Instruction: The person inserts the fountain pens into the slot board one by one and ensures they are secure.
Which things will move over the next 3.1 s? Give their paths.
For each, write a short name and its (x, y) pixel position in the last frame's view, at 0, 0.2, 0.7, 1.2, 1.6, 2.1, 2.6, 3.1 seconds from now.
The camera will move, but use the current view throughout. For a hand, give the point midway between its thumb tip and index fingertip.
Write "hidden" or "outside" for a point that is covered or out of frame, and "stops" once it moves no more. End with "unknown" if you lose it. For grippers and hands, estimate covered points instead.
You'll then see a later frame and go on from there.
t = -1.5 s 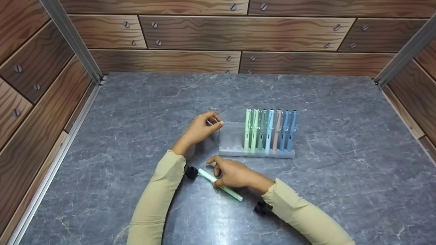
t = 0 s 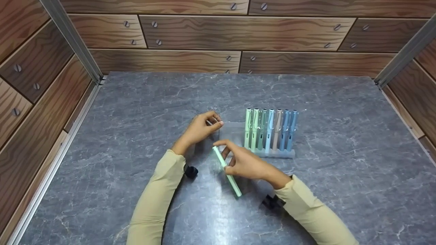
light green fountain pen: (228, 171) (229, 164) (237, 142) (241, 131) stops
right hand: (226, 160) (229, 151) (242, 132) (249, 123) stops

